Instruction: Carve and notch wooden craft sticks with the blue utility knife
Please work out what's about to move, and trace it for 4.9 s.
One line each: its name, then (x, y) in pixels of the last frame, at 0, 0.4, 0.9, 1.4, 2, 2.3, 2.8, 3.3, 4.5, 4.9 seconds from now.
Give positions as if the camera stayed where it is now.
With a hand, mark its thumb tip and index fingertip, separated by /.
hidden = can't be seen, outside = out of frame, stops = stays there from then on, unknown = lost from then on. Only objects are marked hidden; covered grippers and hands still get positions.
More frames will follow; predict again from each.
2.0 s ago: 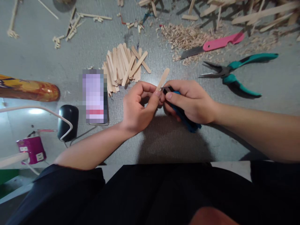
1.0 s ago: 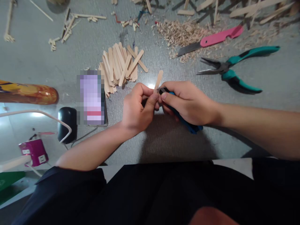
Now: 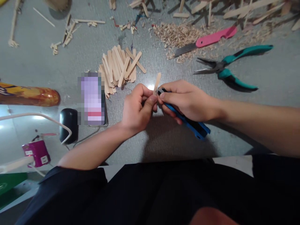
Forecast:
blue utility knife: (183, 116) (179, 112) (177, 110) (177, 111) (178, 114) (179, 117) (181, 118) (178, 112) (177, 113) (179, 116)
right hand: (151, 100)/(165, 107) (147, 95)/(162, 106) (150, 92)/(162, 103) (150, 93)/(161, 103) (157, 95)/(162, 104) (157, 96)/(166, 106) (153, 95)/(166, 106) (152, 92)/(163, 105) (152, 91)/(162, 101) (153, 92)/(163, 103)

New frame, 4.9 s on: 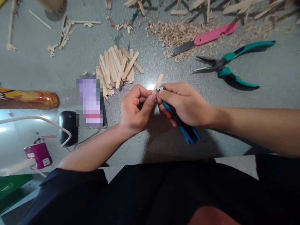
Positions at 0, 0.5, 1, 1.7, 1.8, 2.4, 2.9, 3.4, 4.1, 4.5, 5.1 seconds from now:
blue utility knife: (178, 117) (175, 109) (176, 100) (176, 101) (176, 101) (175, 103) (175, 100) (176, 98) (173, 110) stops
wooden craft stick: (155, 91) (154, 90) (160, 99) (160, 97) (160, 98) (159, 98) (158, 95) (161, 92) (152, 88) stops
left hand: (161, 96)/(152, 102) (162, 94)/(150, 101) (158, 96)/(157, 103) (162, 98)/(159, 105) (160, 99)/(158, 105) (156, 101)/(153, 104) (159, 101)/(156, 101) (161, 100)/(161, 106) (159, 92)/(155, 101) (159, 92)/(155, 103) (155, 91)/(154, 104)
right hand: (151, 93)/(162, 104) (152, 84)/(163, 98) (154, 76)/(170, 86) (149, 89)/(169, 91) (149, 90)/(169, 91) (149, 91)/(168, 93) (153, 83)/(172, 88) (157, 79)/(174, 87) (148, 92)/(162, 103) (148, 93)/(163, 103) (153, 94)/(163, 105)

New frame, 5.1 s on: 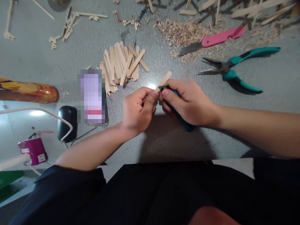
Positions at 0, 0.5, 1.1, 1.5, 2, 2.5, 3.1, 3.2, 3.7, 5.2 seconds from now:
blue utility knife: (178, 110) (178, 110) (178, 111) (178, 109) (178, 109) (178, 109) (179, 110) (179, 109) (179, 108) (187, 112)
left hand: (162, 90)/(158, 103) (162, 90)/(159, 101) (164, 90)/(158, 103) (162, 89)/(159, 99) (163, 91)/(160, 97) (162, 95)/(159, 98) (166, 93)/(160, 107) (166, 93)/(161, 105) (163, 90)/(160, 101) (161, 90)/(158, 102)
right hand: (157, 93)/(168, 104) (159, 92)/(168, 102) (159, 94)/(170, 105) (158, 91)/(167, 101) (155, 89)/(168, 101) (154, 88)/(167, 100) (157, 89)/(168, 102) (157, 88)/(167, 101) (157, 86)/(167, 99) (159, 93)/(163, 101)

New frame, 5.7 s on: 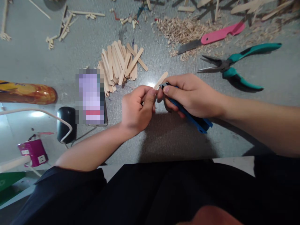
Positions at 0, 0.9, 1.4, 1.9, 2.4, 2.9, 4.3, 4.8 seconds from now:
blue utility knife: (185, 109) (186, 119) (185, 116) (182, 113) stops
wooden craft stick: (157, 87) (159, 94) (158, 92) (157, 89) stops
left hand: (157, 87)/(156, 99) (163, 97)/(158, 107) (162, 96)/(157, 106) (162, 93)/(157, 103) (161, 92)/(158, 103) (162, 93)/(158, 103) (162, 94)/(160, 106) (162, 91)/(158, 104)
right hand: (153, 89)/(163, 100) (154, 97)/(171, 108) (153, 95)/(167, 106) (154, 93)/(164, 103) (155, 95)/(163, 103) (159, 94)/(164, 104) (151, 96)/(166, 106) (153, 95)/(164, 105)

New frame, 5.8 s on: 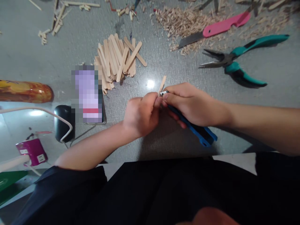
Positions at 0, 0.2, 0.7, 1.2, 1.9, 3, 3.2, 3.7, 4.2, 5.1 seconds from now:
blue utility knife: (187, 119) (187, 117) (184, 114) (183, 112) (182, 116) (180, 112) (180, 112) (184, 114) (186, 113) (186, 111)
wooden craft stick: (159, 93) (159, 89) (157, 87) (157, 86) (159, 90) (157, 87) (158, 87) stops
left hand: (166, 99)/(156, 109) (163, 95)/(160, 109) (163, 93)/(160, 105) (162, 89)/(159, 103) (162, 95)/(158, 109) (163, 89)/(159, 103) (164, 91)/(161, 103) (165, 94)/(157, 107) (169, 93)/(160, 107) (166, 93)/(160, 106)
right hand: (161, 97)/(169, 108) (157, 96)/(169, 107) (153, 94)/(166, 106) (153, 92)/(165, 105) (158, 96)/(170, 109) (151, 91)/(165, 105) (152, 92)/(167, 105) (152, 98)/(168, 107) (149, 94)/(167, 108) (153, 95)/(168, 108)

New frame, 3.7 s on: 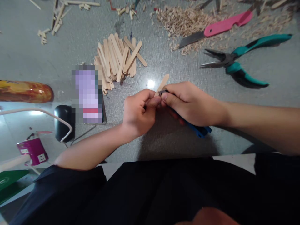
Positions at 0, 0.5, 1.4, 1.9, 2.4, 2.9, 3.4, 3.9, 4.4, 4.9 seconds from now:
blue utility knife: (184, 115) (187, 113) (186, 112) (187, 111) (182, 111) (185, 112) (182, 111) (179, 113) stops
left hand: (165, 94)/(158, 107) (169, 94)/(160, 107) (166, 94)/(161, 106) (168, 93)/(161, 105) (165, 92)/(159, 102) (168, 93)/(160, 106) (168, 92)/(160, 102) (169, 95)/(160, 106) (169, 96)/(160, 106) (169, 94)/(155, 98)
right hand: (152, 98)/(169, 108) (149, 95)/(168, 109) (153, 96)/(168, 109) (151, 94)/(169, 108) (155, 94)/(168, 106) (156, 95)/(169, 108) (154, 93)/(168, 107) (155, 95)/(172, 107) (154, 96)/(170, 108) (160, 94)/(171, 107)

